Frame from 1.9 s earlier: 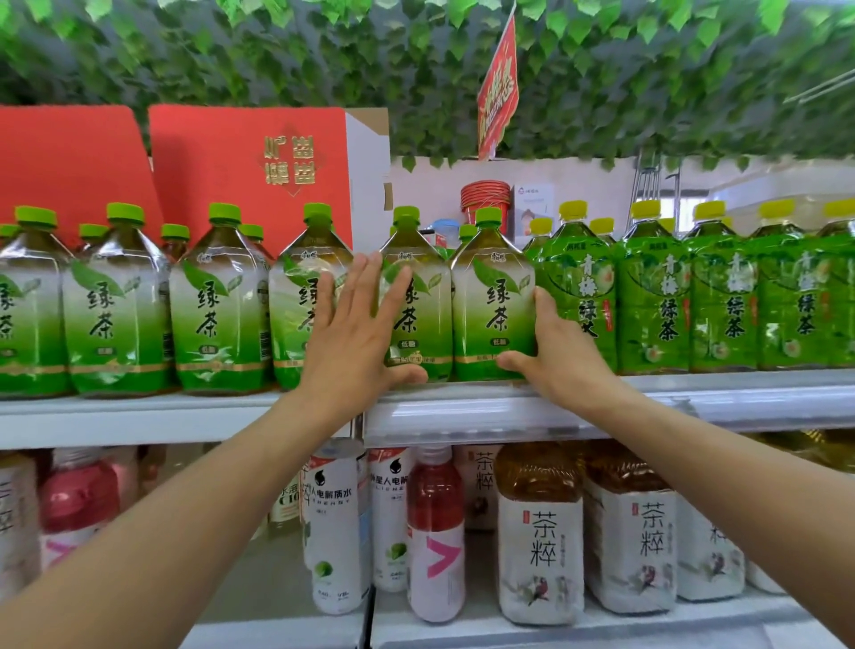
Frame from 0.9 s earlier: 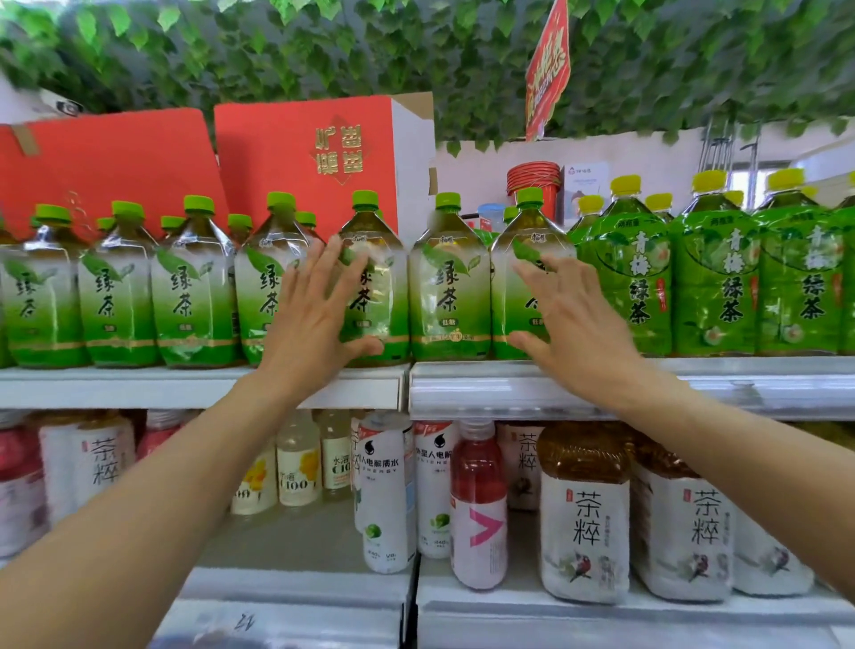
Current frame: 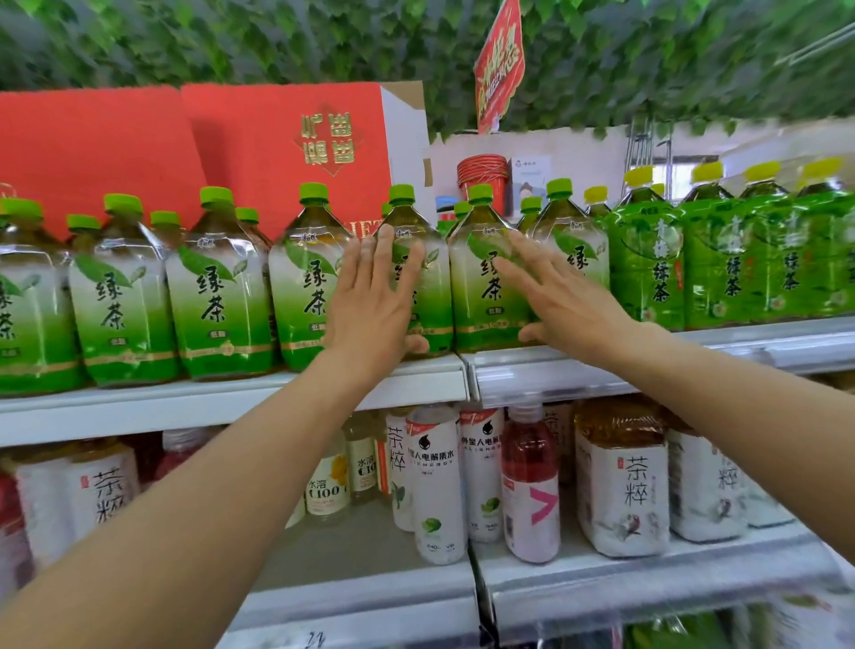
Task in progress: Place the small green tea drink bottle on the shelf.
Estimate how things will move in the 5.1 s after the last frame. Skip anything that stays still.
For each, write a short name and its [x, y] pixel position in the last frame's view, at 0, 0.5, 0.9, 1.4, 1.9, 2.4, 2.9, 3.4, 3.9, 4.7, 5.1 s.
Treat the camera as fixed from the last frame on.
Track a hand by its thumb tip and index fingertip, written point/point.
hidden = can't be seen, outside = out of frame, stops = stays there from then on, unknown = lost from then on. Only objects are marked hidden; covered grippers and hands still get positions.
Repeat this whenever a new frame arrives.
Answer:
green tea bottle with green label: [27, 308] [27, 308] [27, 308] [27, 308] [27, 308] [27, 308] [27, 308] [23, 305] [31, 307] [46, 301] [42, 300]
left hand: [434, 335]/[417, 234] [436, 339]/[418, 236] [440, 337]/[423, 240] [283, 341]/[259, 263] [249, 368]/[230, 280] [257, 363]/[233, 276] [229, 361]/[232, 313] [67, 344]/outside [58, 349]/outside [100, 358]/outside [96, 361]/outside
right hand: [518, 331]/[499, 249] [579, 332]/[577, 245] [578, 329]/[577, 264] [384, 339]/[372, 273] [336, 356]/[330, 257] [339, 352]/[327, 259] [301, 350]/[302, 267] [243, 362]/[235, 270] [223, 350]/[218, 271] [171, 369]/[137, 282] [163, 359]/[135, 278]

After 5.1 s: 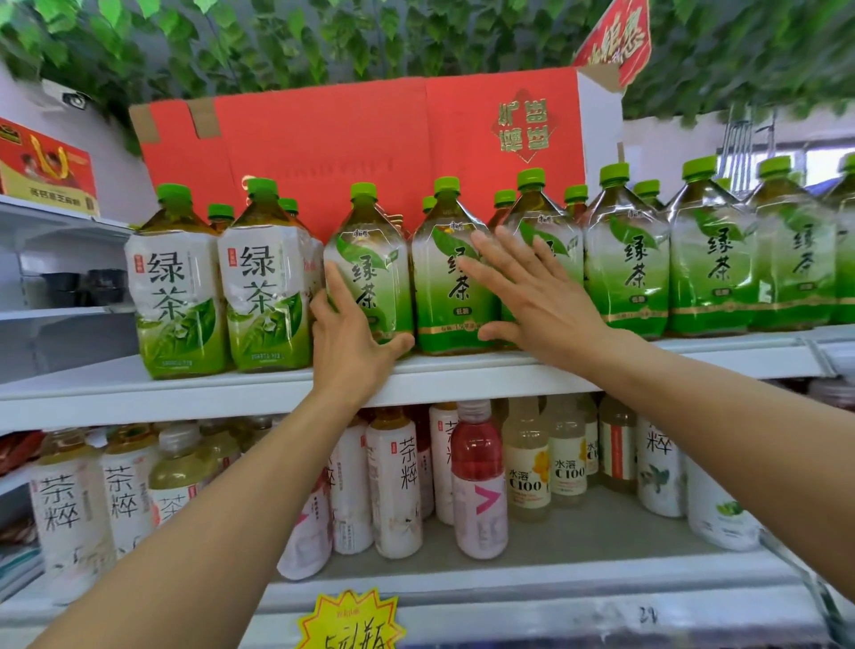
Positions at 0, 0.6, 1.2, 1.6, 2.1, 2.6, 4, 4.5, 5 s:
green tea bottle with white label: [178, 289] [178, 289] [178, 289] [178, 289] [178, 289] [178, 289] [191, 286] [195, 287] [186, 287]
left hand: [413, 331]/[324, 257] [492, 323]/[470, 237] [583, 326]/[583, 237] [633, 324]/[650, 250] [643, 329]/[629, 271] [389, 348]/[382, 282] [216, 330]/[187, 288] [216, 330]/[193, 290] [215, 317]/[152, 269]
right hand: [477, 330]/[464, 250] [555, 321]/[563, 240] [696, 329]/[706, 225] [700, 323]/[693, 245] [672, 330]/[660, 268] [406, 330]/[401, 272] [283, 351]/[272, 257] stops

